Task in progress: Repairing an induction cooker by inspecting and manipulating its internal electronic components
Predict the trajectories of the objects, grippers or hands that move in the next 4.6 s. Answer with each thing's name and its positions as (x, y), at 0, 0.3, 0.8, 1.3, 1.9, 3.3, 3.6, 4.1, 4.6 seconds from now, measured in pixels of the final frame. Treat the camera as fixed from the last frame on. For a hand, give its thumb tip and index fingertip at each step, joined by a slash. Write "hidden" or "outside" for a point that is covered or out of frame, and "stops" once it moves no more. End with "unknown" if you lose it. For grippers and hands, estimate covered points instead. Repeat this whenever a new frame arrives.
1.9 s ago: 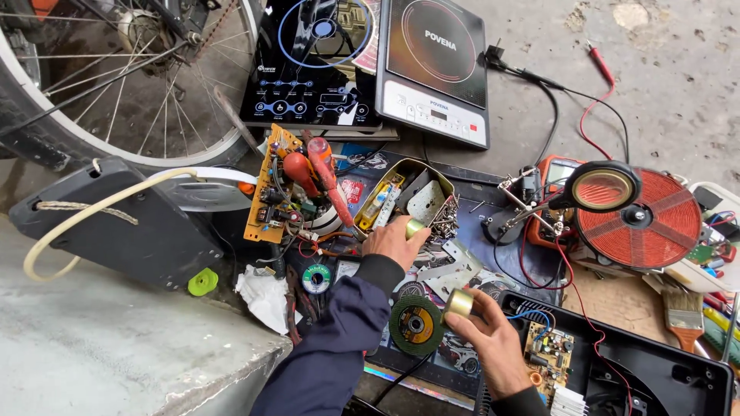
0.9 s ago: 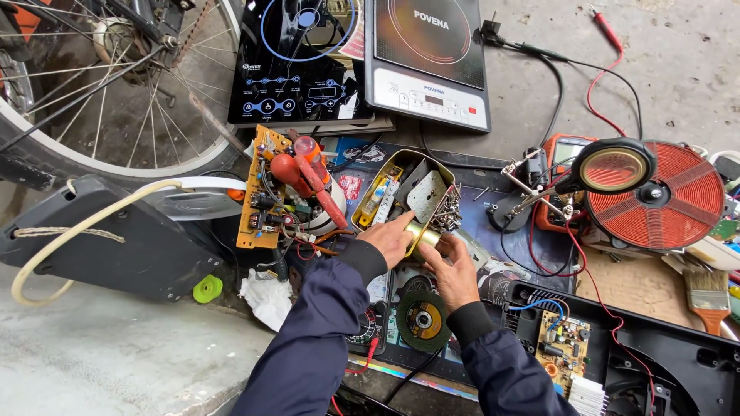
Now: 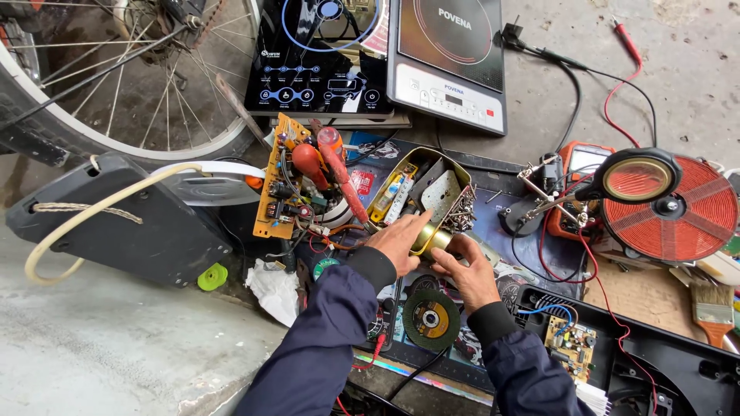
brass-colored cylindrical magnet: (424, 233) (426, 235) (425, 234) (430, 230) (436, 219) (433, 232) stops
left hand: (410, 257)/(430, 206) (417, 257)/(433, 208) (416, 254)/(430, 208) (431, 251)/(416, 250) (437, 237)/(421, 236) (446, 264)/(422, 214) (441, 261)/(421, 215) (442, 253)/(421, 213) (404, 238)/(415, 219)
right hand: (434, 251)/(451, 238) (437, 246)/(452, 236) (430, 258)/(456, 239) (426, 262)/(454, 239) (457, 228)/(451, 221) (450, 238)/(457, 234) (453, 236)/(455, 230) (446, 241)/(449, 230) (437, 247)/(456, 234)

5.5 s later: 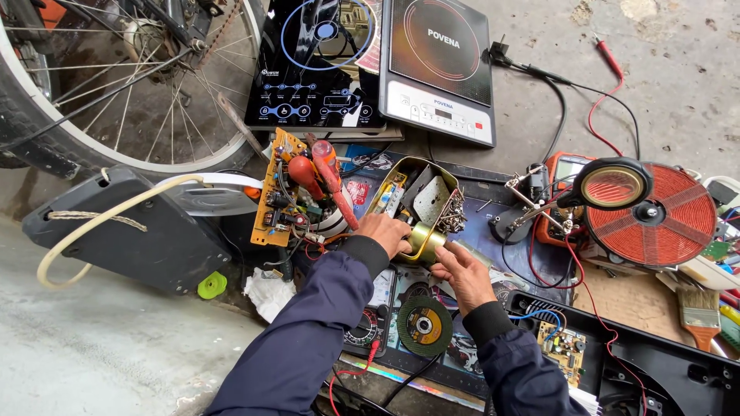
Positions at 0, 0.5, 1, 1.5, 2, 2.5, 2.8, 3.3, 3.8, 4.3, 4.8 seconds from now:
left hand: (411, 246)/(407, 237) (421, 247)/(421, 219) (418, 261)/(421, 236) (456, 266)/(458, 253) (479, 201)/(476, 205) (473, 209)/(471, 207) (429, 244)/(424, 240) (414, 254)/(416, 238) (404, 296)/(402, 279) (402, 266)/(399, 266) (431, 232)/(427, 234)
right hand: (438, 249)/(445, 244) (452, 270)/(465, 259) (509, 320)/(512, 294) (647, 375)/(648, 340) (601, 358)/(603, 323) (608, 366)/(611, 324) (605, 370)/(606, 328) (604, 374)/(608, 331) (603, 372)/(607, 329) (606, 381)/(611, 336) (603, 379)/(609, 335)

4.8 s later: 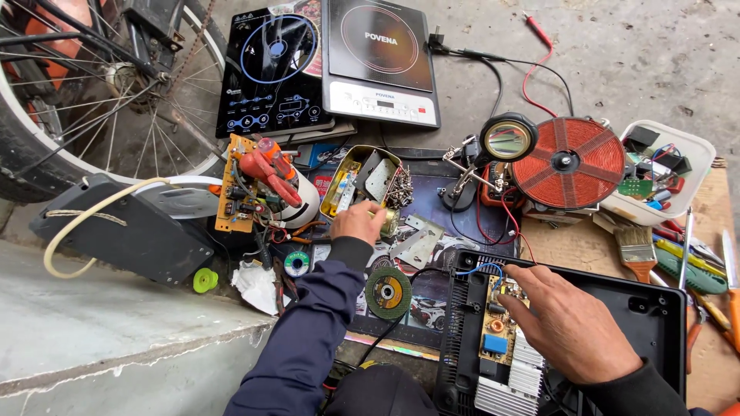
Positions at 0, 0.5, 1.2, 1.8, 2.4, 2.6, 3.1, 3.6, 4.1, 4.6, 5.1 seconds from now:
left hand: (380, 213)/(378, 215) (358, 226)/(357, 222) (372, 229)/(369, 228) (363, 251)/(362, 248) (389, 246)/(385, 246) (391, 238)/(382, 246) (383, 221)/(376, 207) (377, 215)/(378, 203) (372, 216)/(379, 203) (369, 216)/(377, 199) (374, 214)/(380, 196)
right hand: (506, 307)/(510, 270) (502, 310)/(508, 272) (503, 307)/(507, 272) (502, 309)/(507, 271) (504, 309)/(509, 273) (504, 310)/(509, 273) (404, 253)/(407, 250) (392, 238)/(396, 232) (412, 226)/(414, 220) (390, 229)/(393, 222) (403, 230)/(404, 226)

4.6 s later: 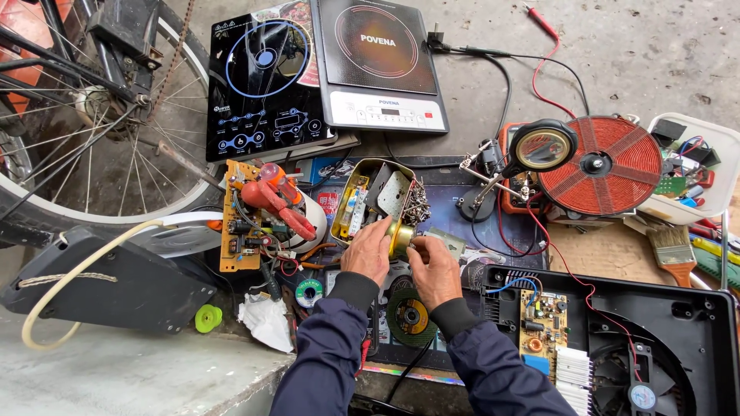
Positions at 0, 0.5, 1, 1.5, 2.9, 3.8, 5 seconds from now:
flat silver metal plate: (449, 245) (449, 245) (449, 245) hidden (424, 245) (429, 247) (460, 264)
left hand: (384, 237)/(390, 216) (389, 234)/(393, 212) (399, 261)/(397, 212) (394, 256)/(397, 209) (410, 252)/(396, 216) stops
right hand: (409, 251)/(411, 242) (424, 250)/(424, 246) (418, 249)/(432, 235) (401, 251)/(423, 232) (443, 250)/(434, 227) (423, 265)/(427, 253) (424, 218)/(425, 204)

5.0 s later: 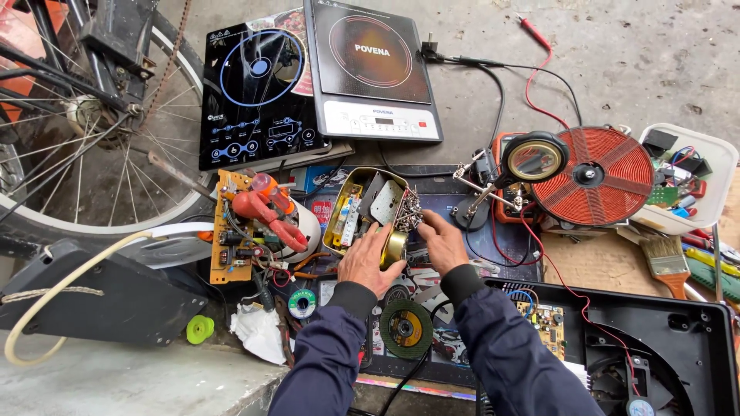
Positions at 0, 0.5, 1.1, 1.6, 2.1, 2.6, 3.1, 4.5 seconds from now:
left hand: (402, 263)/(389, 223) (402, 263)/(388, 223) (400, 262)/(386, 221) (390, 269)/(389, 217) (387, 260)/(389, 219) (386, 257)/(383, 215) (382, 252)/(385, 214) (382, 262)/(383, 218)
right hand: (416, 224)/(417, 210) (411, 231)/(420, 223) (409, 242)/(401, 227) (399, 245)/(410, 242) (397, 245)/(408, 231) (439, 249)/(440, 243) (425, 265)/(425, 251) (388, 259)/(403, 245)

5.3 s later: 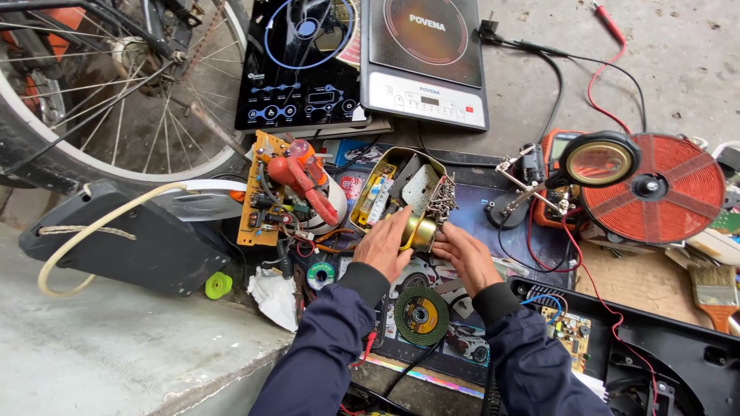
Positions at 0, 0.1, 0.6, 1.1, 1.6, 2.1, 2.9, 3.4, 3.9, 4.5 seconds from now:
brass-colored cylindrical magnet: (424, 235) (424, 233) (413, 233) (413, 229) (414, 231) (419, 234) (414, 226) stops
left hand: (407, 250)/(408, 205) (408, 250)/(407, 208) (422, 244)/(397, 206) (419, 240)/(394, 204) (413, 239)/(392, 205) (412, 238)/(393, 207) (422, 242)/(408, 205) (417, 245)/(411, 202) (416, 242)/(412, 201) (417, 242)/(419, 209)
right hand: (444, 224)/(439, 226) (456, 218)/(443, 226) (435, 241)/(425, 236) (419, 248)/(419, 250) (429, 247)/(436, 252) (424, 255)/(424, 268) (425, 242)/(429, 221) (433, 219)/(439, 219) (437, 213)/(436, 210) (425, 217)/(422, 226)

